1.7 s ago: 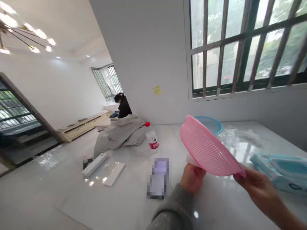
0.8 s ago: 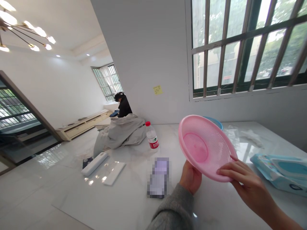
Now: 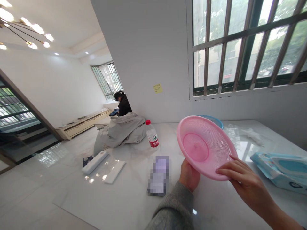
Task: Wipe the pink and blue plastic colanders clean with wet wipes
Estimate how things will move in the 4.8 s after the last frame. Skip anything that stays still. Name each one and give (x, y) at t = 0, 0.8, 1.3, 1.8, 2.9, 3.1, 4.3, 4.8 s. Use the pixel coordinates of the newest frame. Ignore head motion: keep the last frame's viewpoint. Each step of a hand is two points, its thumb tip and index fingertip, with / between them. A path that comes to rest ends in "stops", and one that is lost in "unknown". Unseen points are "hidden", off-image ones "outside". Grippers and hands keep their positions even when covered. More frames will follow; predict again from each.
pink plastic colander: (206, 148) (207, 148) (215, 142) (208, 146) (209, 147) (212, 144) (202, 153) (206, 150)
white wet wipe: hidden hidden (203, 164) (192, 161) (181, 154) (188, 157) (180, 158) (179, 157)
left hand: (196, 153)/(201, 148) (198, 155)/(198, 151) (207, 160)/(208, 157) (209, 161)/(206, 159) (193, 156)/(187, 149) (200, 162)/(192, 154) (191, 154)/(189, 153) (186, 151)/(183, 151)
right hand: (225, 173)/(218, 174) (226, 174)/(219, 174) (232, 170)/(225, 170) (229, 174)/(224, 173) (230, 169)/(227, 172) (231, 168)/(229, 170) (224, 177)/(224, 183) (226, 171)/(223, 177)

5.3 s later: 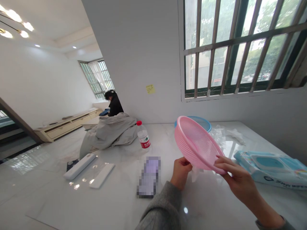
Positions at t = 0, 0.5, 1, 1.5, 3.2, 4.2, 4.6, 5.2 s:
pink plastic colander: (198, 144) (198, 153) (196, 158) (207, 144) (195, 157) (190, 148) (194, 154) (197, 155)
white wet wipe: (196, 172) (194, 169) (192, 166) (190, 163) hidden hidden hidden hidden
left hand: (198, 165)/(196, 164) (186, 159)/(184, 158) (175, 152)/(173, 151) (190, 157)/(189, 154) (175, 152)/(171, 151) unknown
right hand: (217, 169)/(213, 171) (220, 171)/(219, 177) (217, 173)/(218, 181) (217, 167)/(212, 169) (213, 175)/(213, 182) (212, 179)/(207, 180) (221, 173)/(216, 174) (224, 172)/(219, 171)

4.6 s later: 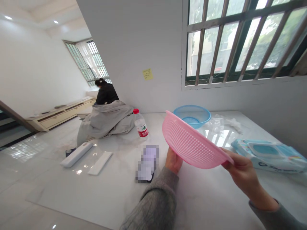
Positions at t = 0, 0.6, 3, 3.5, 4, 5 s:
pink plastic colander: (193, 142) (197, 143) (200, 147) (202, 155) (198, 155) (218, 135)
right hand: (221, 160)/(215, 162) (223, 159)/(219, 159) (232, 159)/(226, 156) (234, 158)/(233, 166) (223, 165)/(223, 171) (211, 155)/(205, 151)

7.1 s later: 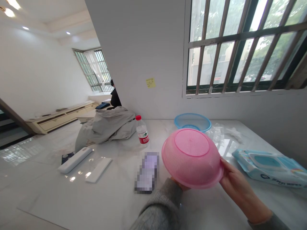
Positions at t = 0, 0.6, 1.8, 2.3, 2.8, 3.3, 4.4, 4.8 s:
pink plastic colander: (192, 158) (200, 139) (212, 138) (197, 128) (201, 133) (196, 135) (202, 134) (202, 136)
white wet wipe: hidden (182, 158) hidden hidden (184, 153) (178, 153) (191, 156) (188, 156)
left hand: (183, 154)/(187, 157) (177, 144)/(186, 144) (195, 156)/(198, 153) (187, 146)/(186, 143) (178, 142)/(183, 140) (182, 150)/(181, 142) (194, 152)/(195, 153) (193, 153)/(193, 152)
right hand: (218, 156)/(215, 152) (222, 154)/(219, 149) (238, 151)/(237, 137) (244, 145)/(239, 139) (234, 146)/(224, 150) (224, 147)/(218, 152) (225, 152)/(218, 151) (221, 153)/(218, 150)

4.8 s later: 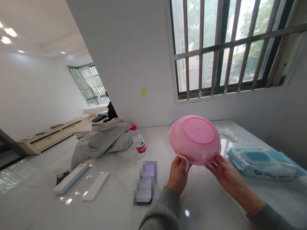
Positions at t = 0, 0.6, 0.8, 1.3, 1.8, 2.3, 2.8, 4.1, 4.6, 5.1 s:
white wet wipe: (183, 161) (184, 161) (185, 161) (186, 160) (189, 163) (188, 162) (186, 164) stops
left hand: (187, 158)/(188, 157) (184, 157)/(185, 157) (186, 157)/(188, 157) (187, 156)/(190, 157) (193, 161)/(195, 157) (194, 162)/(193, 158) (192, 161)/(190, 157) (191, 165)/(189, 161) (190, 163)/(187, 162) (192, 164)/(191, 161)
right hand: (214, 155)/(212, 151) (221, 150)/(220, 149) (215, 155)/(214, 150) (213, 155)/(210, 150) (212, 157)/(210, 152) (216, 154)/(215, 152) (208, 160)/(209, 154) (221, 151)/(220, 151) (213, 154)/(211, 153) (208, 159)/(207, 155)

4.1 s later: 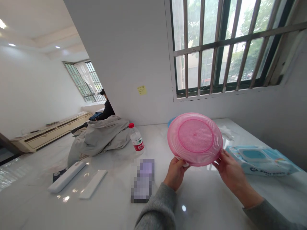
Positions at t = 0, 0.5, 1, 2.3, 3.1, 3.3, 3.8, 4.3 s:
pink plastic colander: (195, 139) (191, 141) (191, 139) (188, 139) (193, 141) (190, 140) stops
left hand: (188, 163)/(187, 159) (188, 160)/(185, 160) (189, 162)/(189, 158) (187, 162)/(185, 159) (186, 162)/(183, 161) (184, 161)/(181, 161) stops
right hand: (219, 149)/(218, 149) (211, 152)/(208, 151) (205, 157)/(204, 153) (205, 156)/(203, 154) (199, 163)/(198, 162) (208, 156)/(207, 152) (200, 162)/(199, 161) (205, 156)/(204, 154)

